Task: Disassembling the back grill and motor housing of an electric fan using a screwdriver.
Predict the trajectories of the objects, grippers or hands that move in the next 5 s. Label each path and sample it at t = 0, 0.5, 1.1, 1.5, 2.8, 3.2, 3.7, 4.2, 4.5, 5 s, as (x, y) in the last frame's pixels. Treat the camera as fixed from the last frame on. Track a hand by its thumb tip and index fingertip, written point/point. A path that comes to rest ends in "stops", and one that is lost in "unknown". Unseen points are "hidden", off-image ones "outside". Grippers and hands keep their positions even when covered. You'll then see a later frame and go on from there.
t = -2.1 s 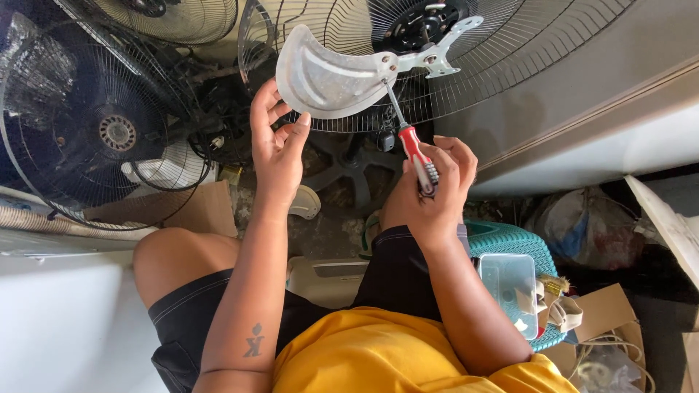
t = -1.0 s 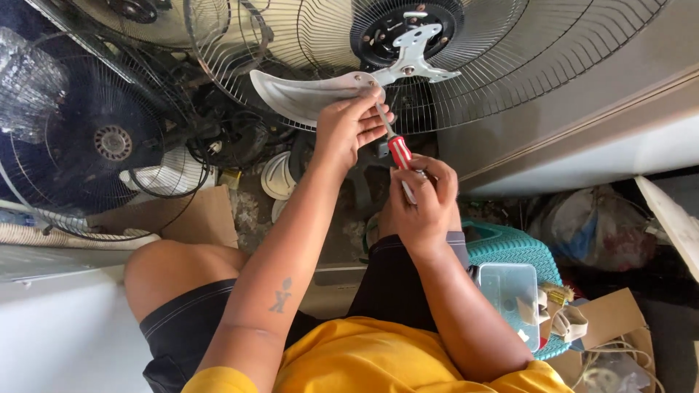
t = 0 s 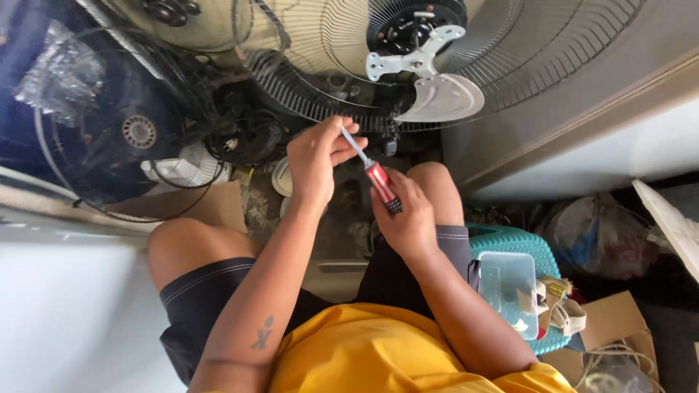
screwdriver with stars-and-stripes handle: (375, 172) (334, 232) (378, 191) (385, 192) (523, 225) (418, 148) (411, 143) stops
left hand: (339, 122)/(348, 121) (279, 151)/(292, 148) (345, 194)/(352, 185) (350, 199)/(355, 191) (327, 211)/(327, 196) (322, 203)/(325, 192) stops
right hand: (371, 188)/(382, 168) (339, 247)/(337, 228) (350, 192)/(354, 192) (353, 196)/(357, 193) (509, 233)/(516, 242) (408, 155)/(411, 148) (402, 153)/(404, 142) (403, 150)/(405, 139) stops

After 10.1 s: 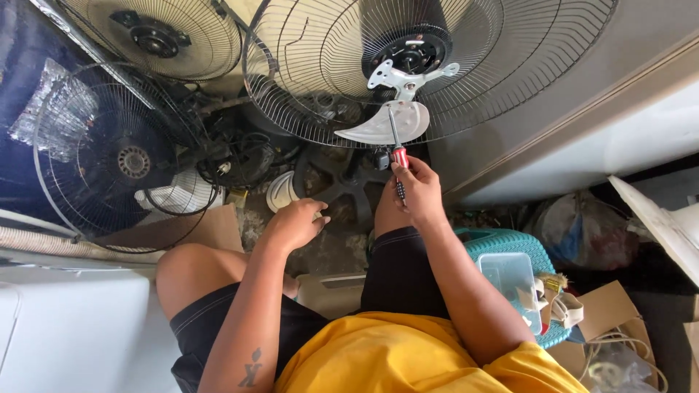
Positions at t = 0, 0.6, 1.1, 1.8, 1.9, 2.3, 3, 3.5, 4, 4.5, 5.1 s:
screwdriver with stars-and-stripes handle: (399, 155) (403, 154) (406, 153) (406, 153) (406, 153) (407, 152) (414, 146) (456, 130) (434, 129) (426, 160) (406, 164)
silver fan blade on three-armed hub: (395, 119) (395, 119) (395, 119) (395, 119) (395, 119) (395, 119) (436, 107) (499, 53) (439, 30) (348, 65) (342, 100)
left hand: (324, 217)/(323, 206) (327, 218)/(325, 206) (329, 218)/(327, 207) (329, 216)/(327, 206) (328, 215)/(327, 206) (329, 216)/(327, 205) (328, 218)/(327, 207) (327, 219)/(325, 208) (386, 99)/(350, 55) (345, 112)/(339, 92) (303, 101)/(297, 103)
right hand: (396, 163)/(397, 156) (397, 163)/(398, 157) (402, 162)/(403, 157) (401, 162)/(400, 155) (401, 161)/(400, 154) (403, 159)/(398, 154) (405, 155)/(411, 145) (448, 147)/(469, 124) (435, 143)/(446, 118) (425, 191)/(437, 156) (405, 191)/(417, 160)

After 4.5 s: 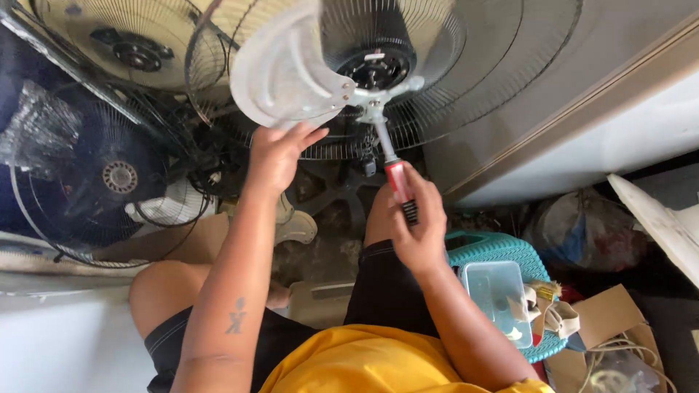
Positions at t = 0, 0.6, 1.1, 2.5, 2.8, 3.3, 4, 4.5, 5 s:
screwdriver with stars-and-stripes handle: (394, 169) (376, 174) (372, 169) (375, 166) (377, 165) (374, 163) (374, 158) (379, 146) (384, 136)
silver fan blade on three-armed hub: (300, 76) (305, 111) (325, 136) (331, 138) (330, 138) (327, 136) (317, 130) stops
left hand: (309, 123)/(304, 103) (269, 113)/(264, 114) (304, 155)/(301, 167) (306, 158)/(305, 163) (304, 158)/(303, 161) (300, 157)/(300, 160) (285, 152)/(287, 158) (289, 148)/(290, 161) (293, 150)/(296, 160)
right hand: (396, 202)/(404, 165) (376, 202)/(385, 170) (373, 195)/(384, 168) (380, 191)/(386, 171) (380, 192)/(388, 172) (378, 189)/(386, 168) (384, 172)/(370, 166) (379, 169)/(378, 162) (393, 157)/(399, 153)

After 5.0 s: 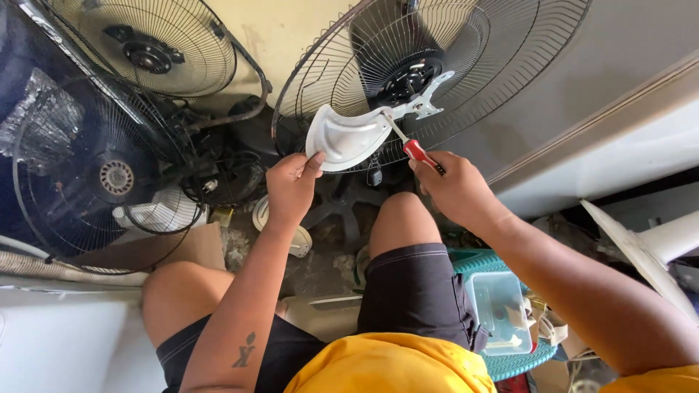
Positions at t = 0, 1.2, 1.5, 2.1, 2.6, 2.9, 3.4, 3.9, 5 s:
screwdriver with stars-and-stripes handle: (412, 147) (404, 160) (407, 157) (406, 159) (407, 158) (404, 157) (407, 156) stops
right hand: (422, 167)/(422, 164) (402, 185)/(399, 178) (417, 172)/(451, 140) (415, 177)/(437, 147) (407, 174)/(416, 156) (406, 172)/(436, 143) (418, 171)/(461, 141) (409, 175)/(421, 152) (411, 174)/(430, 145)

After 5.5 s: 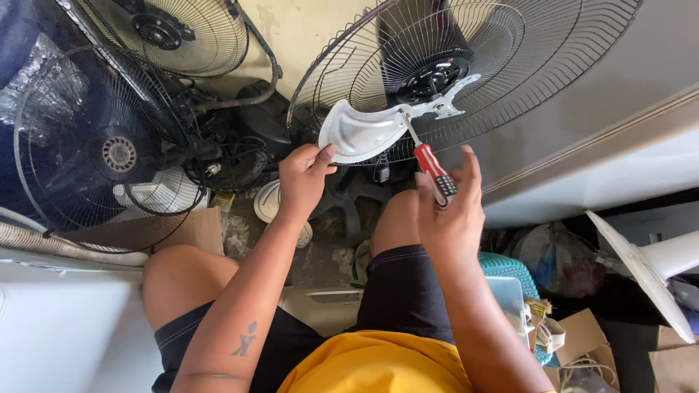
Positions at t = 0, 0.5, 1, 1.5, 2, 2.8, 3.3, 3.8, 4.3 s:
right hand: (418, 179)/(466, 149) (431, 172)/(451, 149) (426, 179)/(445, 155) (423, 178)/(436, 161) (428, 175)/(435, 160) (434, 174)/(446, 160) (431, 184)/(437, 167) (431, 178)/(434, 164) (428, 180)/(431, 165)

